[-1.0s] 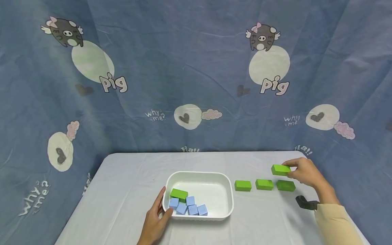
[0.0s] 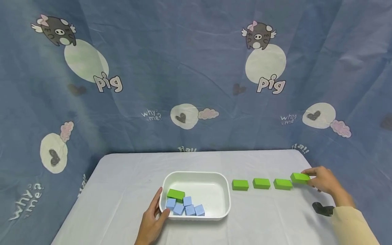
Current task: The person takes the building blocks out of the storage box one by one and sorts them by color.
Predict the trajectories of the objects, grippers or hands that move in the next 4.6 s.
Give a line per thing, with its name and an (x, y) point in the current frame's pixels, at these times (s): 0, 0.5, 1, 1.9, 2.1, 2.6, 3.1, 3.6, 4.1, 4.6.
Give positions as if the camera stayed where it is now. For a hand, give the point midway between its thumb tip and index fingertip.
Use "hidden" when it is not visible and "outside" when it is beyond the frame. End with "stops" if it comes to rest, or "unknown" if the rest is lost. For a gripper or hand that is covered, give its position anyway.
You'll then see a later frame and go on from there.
green rectangular block: (300, 178) (302, 182) (302, 184) stops
right hand: (298, 178) (301, 181) (301, 184) (273, 165) (265, 162) (247, 159) (232, 161) (217, 160) (203, 161) (191, 166)

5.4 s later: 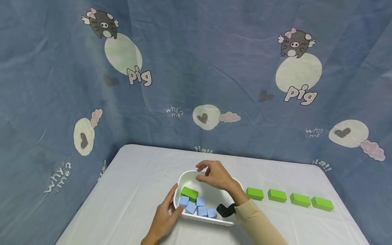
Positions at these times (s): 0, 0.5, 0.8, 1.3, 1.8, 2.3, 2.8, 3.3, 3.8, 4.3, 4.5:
green rectangular block: (189, 194) (189, 194) (189, 194) (189, 194) (189, 194) (191, 192) (193, 186) (203, 177) (228, 168) (245, 168) (250, 168)
right hand: (190, 172) (185, 179) (182, 183) (181, 187) (181, 191) (182, 192) (185, 186) (196, 177) (220, 168) (236, 169) (241, 168)

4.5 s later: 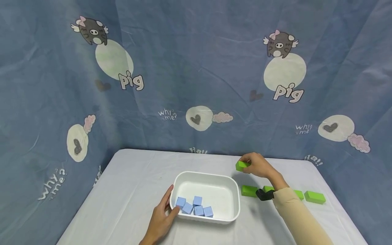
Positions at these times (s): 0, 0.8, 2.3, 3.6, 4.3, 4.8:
green rectangular block: (243, 166) (249, 172) (250, 177) hidden (250, 177) (250, 177)
right hand: (234, 166) (240, 172) (242, 173) (221, 169) (199, 179) (193, 181)

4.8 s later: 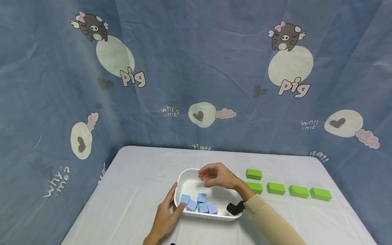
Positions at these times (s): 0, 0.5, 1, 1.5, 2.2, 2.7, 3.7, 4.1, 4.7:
light blue cube: (202, 198) (202, 198) (202, 198) (202, 198) (201, 196) (214, 183) (254, 190) (257, 198) (255, 209)
right hand: (196, 179) (196, 190) (196, 193) (197, 199) (196, 194) (209, 183) (247, 190) (250, 197) (247, 208)

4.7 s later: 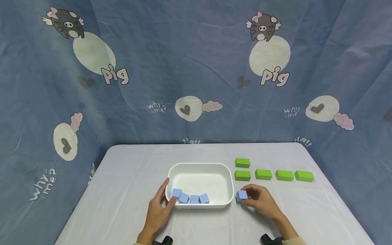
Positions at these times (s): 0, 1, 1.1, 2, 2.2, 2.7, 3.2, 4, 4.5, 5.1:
right hand: (236, 195) (239, 187) (240, 184) (223, 169) (216, 168) (201, 166) (195, 167) (191, 179) (195, 193) (196, 199)

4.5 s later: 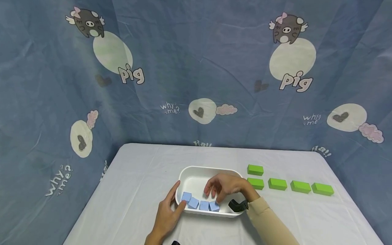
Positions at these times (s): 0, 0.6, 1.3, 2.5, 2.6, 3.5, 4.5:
light blue cube: (214, 206) (215, 207) (211, 199) (221, 180) (224, 178) (259, 182) (271, 201)
right hand: (206, 198) (207, 205) (206, 200) (215, 180) (218, 179) (251, 182) (263, 200)

